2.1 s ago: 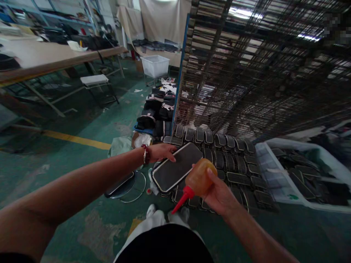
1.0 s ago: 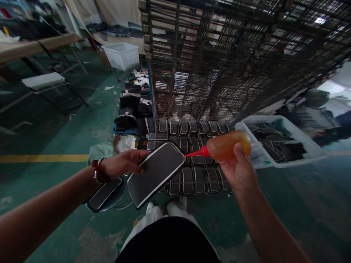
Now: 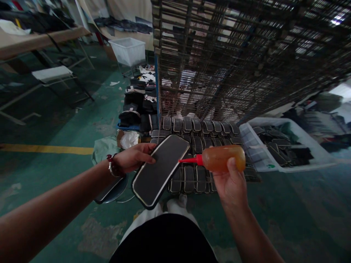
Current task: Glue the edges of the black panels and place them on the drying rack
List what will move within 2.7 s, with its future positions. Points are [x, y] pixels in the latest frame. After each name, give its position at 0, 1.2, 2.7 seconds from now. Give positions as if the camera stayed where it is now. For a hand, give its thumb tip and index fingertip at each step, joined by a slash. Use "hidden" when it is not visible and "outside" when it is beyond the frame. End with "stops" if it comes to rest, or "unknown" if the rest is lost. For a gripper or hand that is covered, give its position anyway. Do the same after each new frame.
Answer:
amber glue bottle with red nozzle: [222, 159] [197, 191] [181, 172]
black panel with white edging: [161, 170] [154, 165] [130, 176]
left hand: [156, 164]/[166, 154] [151, 155]/[159, 148] [121, 183]/[131, 167]
right hand: [230, 157]/[228, 147] [205, 209]/[207, 173] [184, 168]/[184, 160]

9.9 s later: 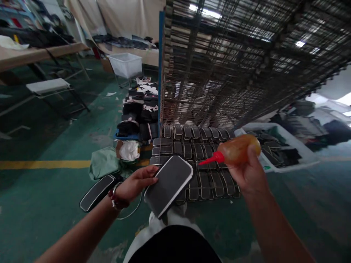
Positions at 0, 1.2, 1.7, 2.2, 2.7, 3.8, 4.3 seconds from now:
amber glue bottle with red nozzle: [237, 150] [256, 163] [255, 164] [250, 155] [240, 158] [228, 179] [235, 171]
black panel with white edging: [169, 185] [180, 200] [176, 189] [180, 183] [177, 181] [167, 173] [167, 163]
left hand: [158, 180]/[161, 174] [171, 188]/[178, 185] [168, 177]/[172, 172] [174, 174]/[173, 164] [172, 169]/[172, 161] [163, 158]/[162, 154] [154, 158]/[155, 153]
right hand: [251, 145]/[241, 140] [271, 161]/[261, 155] [270, 160]/[262, 151] [261, 151]/[256, 147] [251, 155]/[245, 153] [237, 184]/[231, 164] [246, 174]/[244, 159]

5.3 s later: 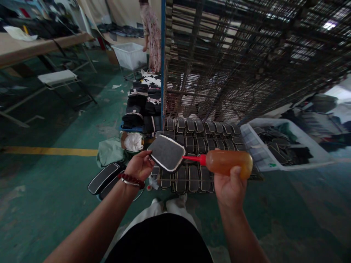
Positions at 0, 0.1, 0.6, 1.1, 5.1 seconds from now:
amber glue bottle with red nozzle: [227, 163] [228, 162] [223, 159] [207, 159] outside
black panel with white edging: [166, 152] [167, 153] [165, 152] [159, 147] hidden
left hand: [152, 153]/[149, 149] [153, 153]/[150, 149] [151, 152]/[147, 149] [149, 152]/[143, 149] [335, 192]/[321, 192]
right hand: [236, 165]/[235, 152] [237, 163]/[236, 150] [232, 159]/[231, 148] [217, 154]/[209, 152] outside

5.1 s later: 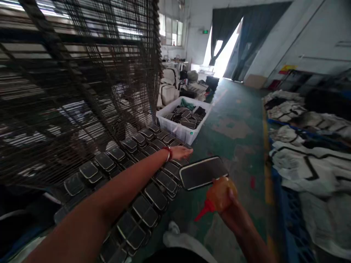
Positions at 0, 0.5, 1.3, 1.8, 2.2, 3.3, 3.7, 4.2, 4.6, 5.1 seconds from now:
amber glue bottle with red nozzle: [219, 195] [161, 193] [67, 225] [64, 230] [77, 225] [58, 255] outside outside outside [84, 207]
black panel with white edging: [203, 172] [137, 185] outside outside outside outside outside outside outside outside
left hand: [194, 151]/[193, 154] [138, 186]/[141, 178] unknown
right hand: [228, 187]/[219, 180] [161, 181]/[154, 178] [57, 224]/[73, 190] [56, 230]/[72, 199] [68, 224]/[84, 195] [50, 254]/[67, 221] outside/[57, 240] outside outside [80, 205]/[86, 186]

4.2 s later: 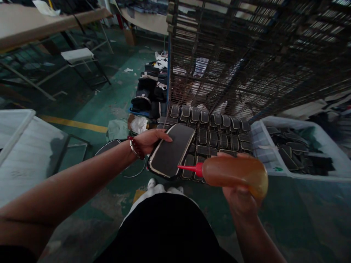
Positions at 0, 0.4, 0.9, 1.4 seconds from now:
amber glue bottle with red nozzle: [233, 174] [230, 177] [252, 142] [231, 133]
black panel with white edging: [172, 150] [173, 148] [189, 154] [189, 143]
left hand: [172, 142]/[181, 137] [172, 140]/[179, 138] [188, 148]/[192, 141] [186, 143]/[191, 138]
right hand: [242, 186]/[242, 157] [239, 188]/[239, 159] [262, 141]/[261, 132] [240, 129]/[240, 128]

